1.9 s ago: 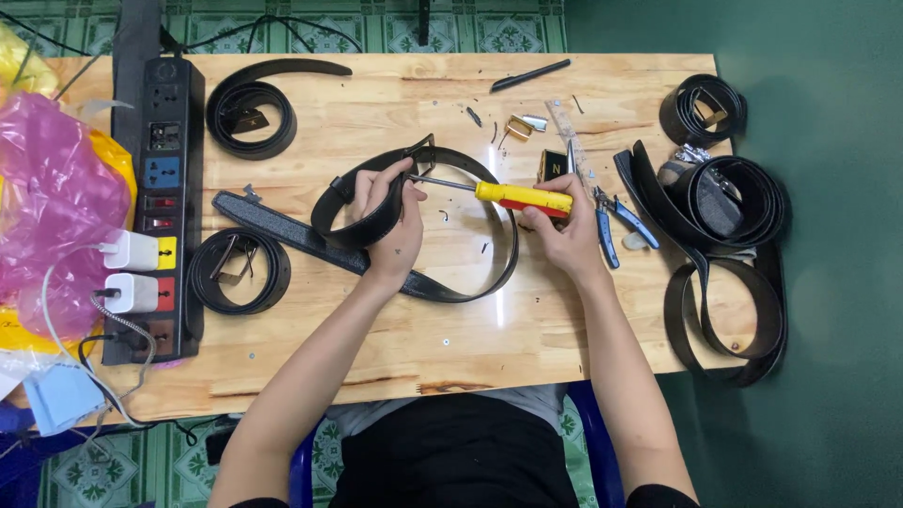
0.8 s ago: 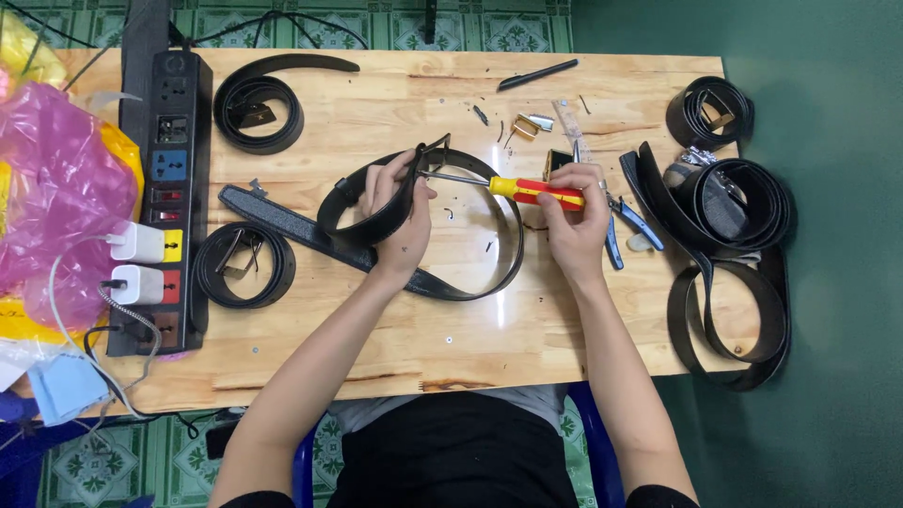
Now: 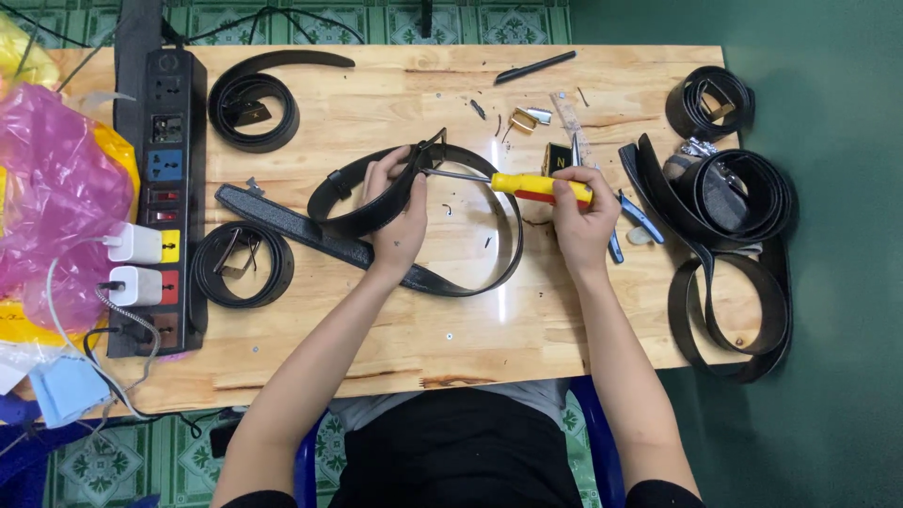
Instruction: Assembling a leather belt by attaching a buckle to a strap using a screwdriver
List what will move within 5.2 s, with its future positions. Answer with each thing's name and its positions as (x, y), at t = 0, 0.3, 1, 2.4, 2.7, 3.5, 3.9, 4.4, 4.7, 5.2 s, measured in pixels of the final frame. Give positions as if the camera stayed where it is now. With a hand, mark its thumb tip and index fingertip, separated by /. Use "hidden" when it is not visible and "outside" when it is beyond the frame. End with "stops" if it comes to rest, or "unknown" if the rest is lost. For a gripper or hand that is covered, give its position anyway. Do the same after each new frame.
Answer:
black leather belt with metal pin buckle: (372, 216) (360, 203) (399, 213) (397, 207) (400, 210) (400, 209) (391, 202) stops
yellow and red screwdriver: (522, 185) (588, 139) (569, 187) (555, 198) (546, 200) (552, 197) (561, 184) stops
left hand: (417, 173)/(409, 145) (414, 174)/(417, 144) (476, 220)/(467, 198) (453, 189)/(464, 197) (461, 197)/(470, 203) (464, 192)/(476, 196) (447, 178)/(462, 178) (448, 182)/(461, 177) (448, 182)/(464, 176) (456, 185)/(473, 174)
right hand: (559, 176)/(560, 175) (618, 160)/(599, 162) (505, 223)/(517, 178) (506, 208)/(506, 192) (504, 210)/(504, 199) (505, 208)/(507, 196) (520, 196)/(520, 183) (513, 206)/(519, 187) stops

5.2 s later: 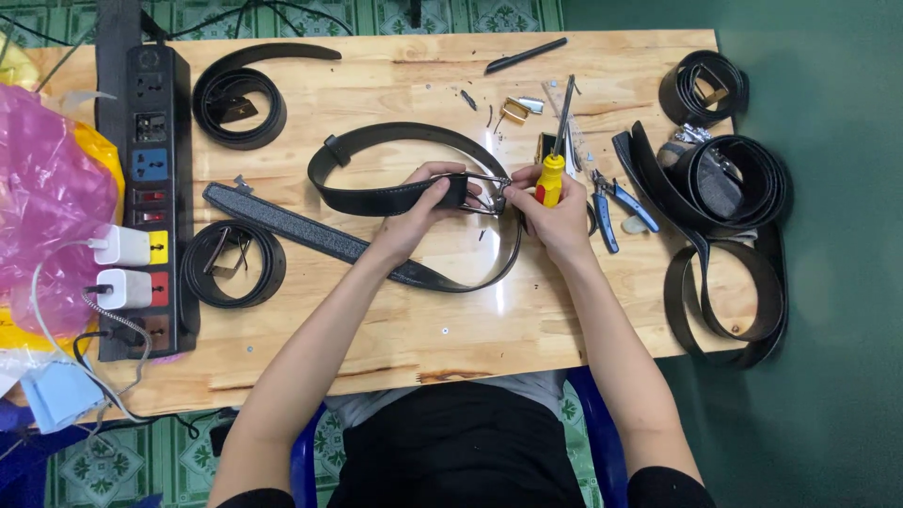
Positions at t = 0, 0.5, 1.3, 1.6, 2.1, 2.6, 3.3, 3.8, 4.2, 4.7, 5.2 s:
yellow and red screwdriver: (552, 171) (539, 178) (541, 181) (542, 182) (536, 183) (535, 180) (555, 162) (613, 142) (601, 141) (604, 154) (604, 154)
left hand: (447, 178)/(465, 166) (444, 172)/(467, 161) (472, 204)/(474, 191) (472, 206)/(470, 190) (473, 208)/(471, 189) (472, 201)/(467, 181) (471, 210)/(466, 175) (460, 190)/(468, 177) (465, 200)/(466, 175) (484, 205)/(467, 201) (473, 201)/(455, 200)
right hand: (507, 191)/(517, 175) (494, 203)/(502, 182) (494, 205)/(501, 186) (495, 204)/(503, 187) (492, 209)/(497, 189) (494, 216)/(500, 185) (521, 177)/(527, 164) (602, 171)/(628, 125) (595, 178)/(596, 150) (549, 159)/(545, 159) (512, 188)/(504, 186)

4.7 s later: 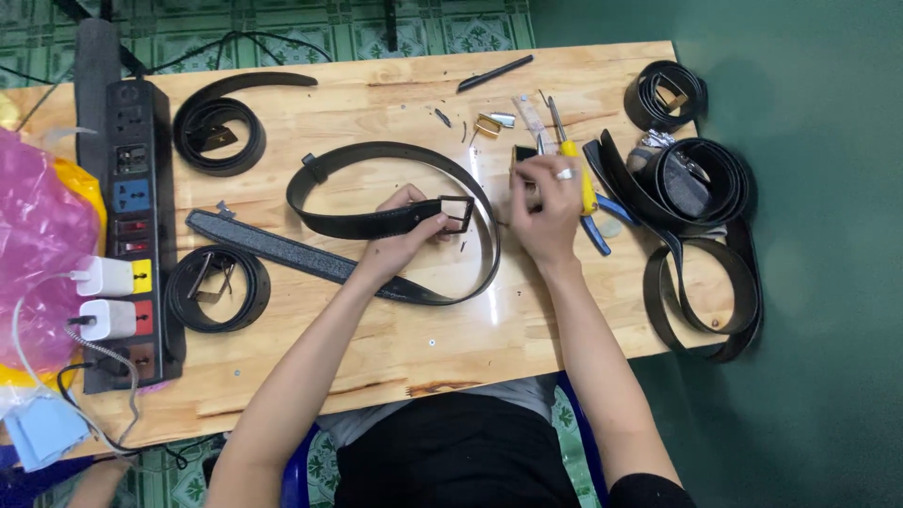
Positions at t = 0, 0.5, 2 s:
left hand: (458, 217)/(443, 215) (449, 214)/(432, 214) (377, 192)/(435, 209)
right hand: (519, 170)/(515, 170) (485, 199)/(477, 198) (459, 284)/(445, 199)

